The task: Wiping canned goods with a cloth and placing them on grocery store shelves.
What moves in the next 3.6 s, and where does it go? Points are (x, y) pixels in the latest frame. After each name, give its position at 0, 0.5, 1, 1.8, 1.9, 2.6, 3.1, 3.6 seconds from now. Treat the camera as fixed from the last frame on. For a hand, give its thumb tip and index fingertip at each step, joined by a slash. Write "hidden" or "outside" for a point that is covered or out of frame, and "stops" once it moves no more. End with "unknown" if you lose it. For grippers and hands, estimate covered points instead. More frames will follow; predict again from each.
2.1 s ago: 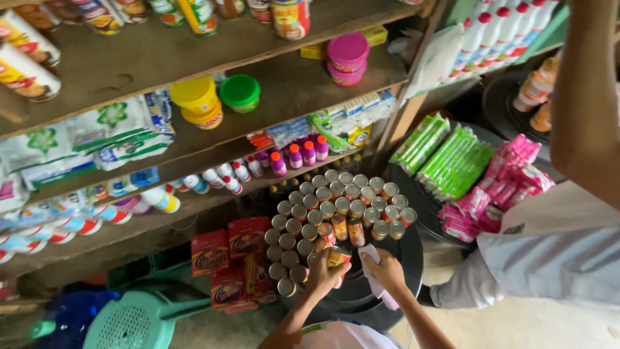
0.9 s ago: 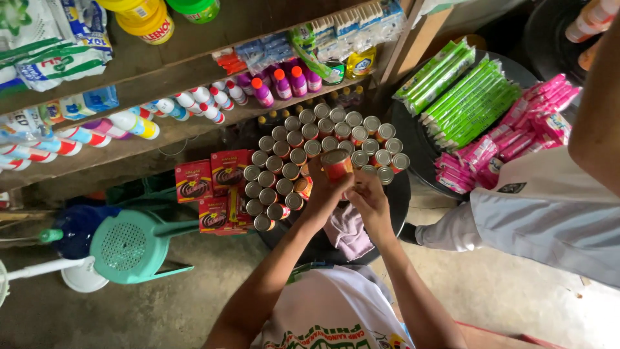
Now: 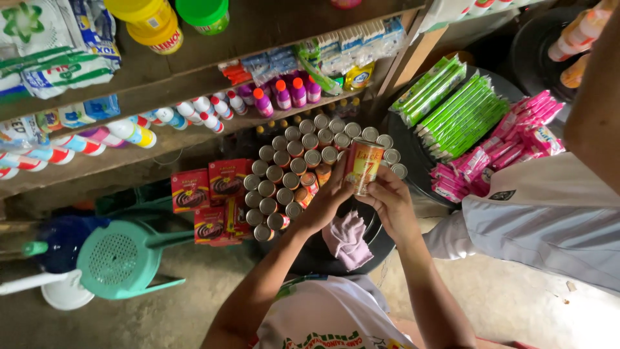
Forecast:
red-orange Lucky 7 can: (362, 167) (284, 144) outside outside outside outside outside outside
left hand: (351, 182)/(348, 151) (267, 171)/(254, 122) outside outside outside outside outside outside
right hand: (371, 185)/(365, 165) (284, 167)/(292, 136) outside outside outside outside outside outside

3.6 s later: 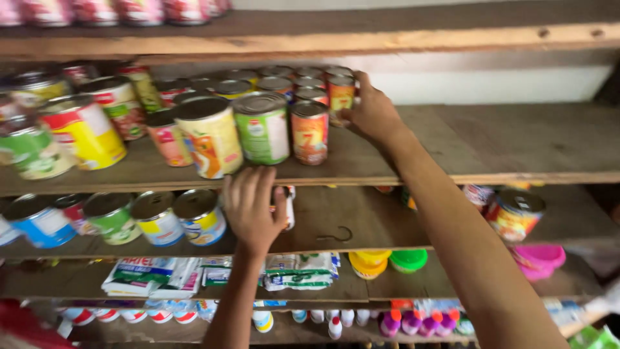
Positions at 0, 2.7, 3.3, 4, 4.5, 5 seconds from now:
right hand: (339, 116)/(354, 74) outside outside outside outside outside

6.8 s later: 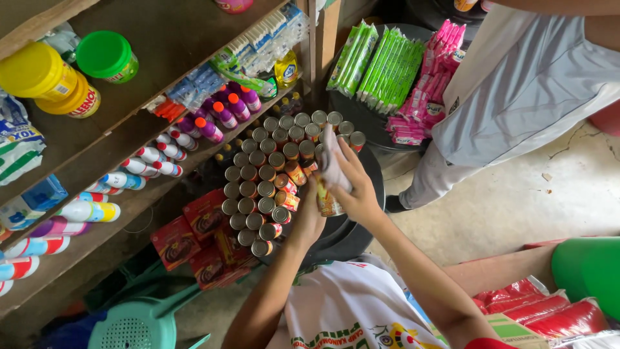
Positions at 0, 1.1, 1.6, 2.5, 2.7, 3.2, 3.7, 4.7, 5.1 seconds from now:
pale pink cloth: (332, 163) (336, 165) (334, 170) (307, 175) (337, 180) (318, 177) (327, 179) (349, 186) (333, 180)
red-orange Lucky 7 can: (327, 196) (322, 176) (318, 177) (295, 181) (314, 170) (310, 179) (314, 179) (326, 168) (318, 181)
left hand: (309, 177)/(325, 166) (301, 163)/(322, 155) (299, 164)/(317, 158) (298, 168)/(303, 148) (298, 161)/(316, 155) (309, 168)/(314, 150) (304, 165)/(316, 156) (326, 180)/(323, 164) (326, 193)/(319, 168)
right hand: (327, 191)/(331, 155) (331, 164)/(329, 140) (332, 169)/(326, 151) (307, 206)/(302, 163) (330, 169)/(325, 158) (319, 203)/(314, 160) (334, 190)/(325, 165) (353, 180)/(345, 173) (326, 180)/(325, 164)

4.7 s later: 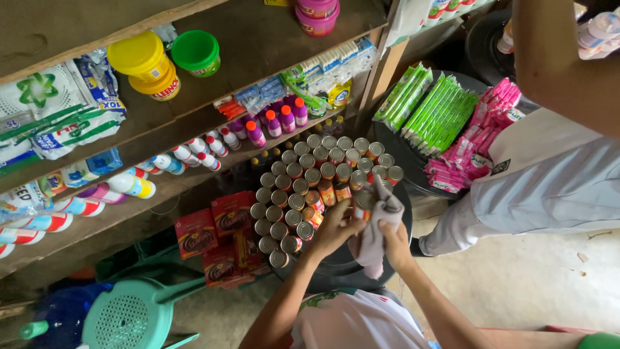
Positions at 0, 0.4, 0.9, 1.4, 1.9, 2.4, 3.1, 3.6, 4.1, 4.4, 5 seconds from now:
pale pink cloth: (379, 228) (368, 219) (371, 218) (380, 210) (356, 220) (369, 210) (370, 206) (364, 208) (363, 210) (361, 196) (367, 203)
red-orange Lucky 7 can: (362, 207) (351, 217) (348, 209) (357, 212) (334, 199) (338, 193) (353, 198) (349, 194) (349, 191) hidden hidden
left hand: (361, 218)/(359, 201) (356, 229)/(355, 204) (350, 224)/(349, 195) (359, 223)/(355, 196) (326, 202)/(344, 195) (330, 195)/(345, 189) (348, 195)/(354, 182) (341, 194)/(357, 185) (340, 192)/(363, 186) (348, 192)/(360, 182) (363, 204)/(364, 179)
right hand: (383, 222)/(375, 214) (360, 217)/(361, 202) (367, 219)/(365, 200) (379, 192)/(371, 190) (357, 237)/(354, 209) (366, 228)/(367, 200) (364, 217)/(368, 194) (363, 217)/(366, 189) (368, 214)/(371, 191) (363, 209)/(368, 181) (368, 201)/(370, 181)

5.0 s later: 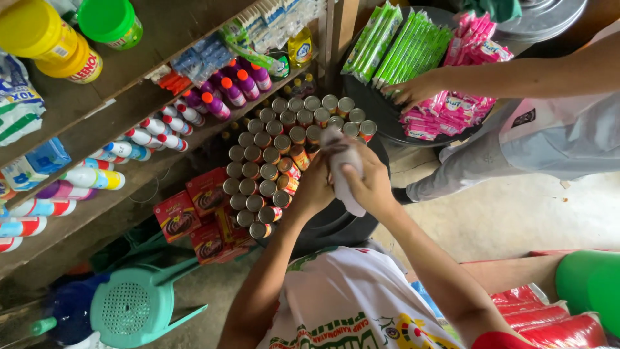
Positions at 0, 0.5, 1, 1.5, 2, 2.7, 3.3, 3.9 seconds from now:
pale pink cloth: (343, 171) (336, 177) (354, 179) (350, 190) (344, 195) (345, 204) stops
red-orange Lucky 7 can: hidden hidden (341, 173) (323, 159) (331, 158) (366, 119) (321, 113) (148, 157)
left hand: (340, 170)/(339, 143) (332, 179)/(328, 157) (344, 186)/(341, 164) (333, 167)/(318, 151) (331, 165)/(323, 147) (347, 128)/(339, 93) (320, 157)/(286, 114) (195, 182)/(154, 139)
right hand: (344, 168)/(345, 145) (330, 178)/(335, 166) (355, 147)/(339, 152) (353, 158)/(339, 159) (359, 184)/(354, 175) (379, 136)/(353, 122) (338, 130)/(316, 110) (208, 177)/(194, 136)

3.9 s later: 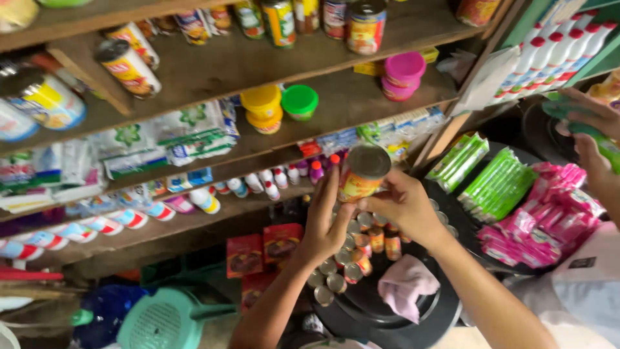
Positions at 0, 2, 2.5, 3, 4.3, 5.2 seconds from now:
red-orange Lucky 7 can: (363, 174) outside outside outside hidden hidden
red-orange Lucky 7 can: hidden hidden hidden hidden (430, 229) (398, 276)
right hand: (361, 203)/(359, 174) outside outside outside (422, 241)/(443, 228) (396, 293)/(395, 277)

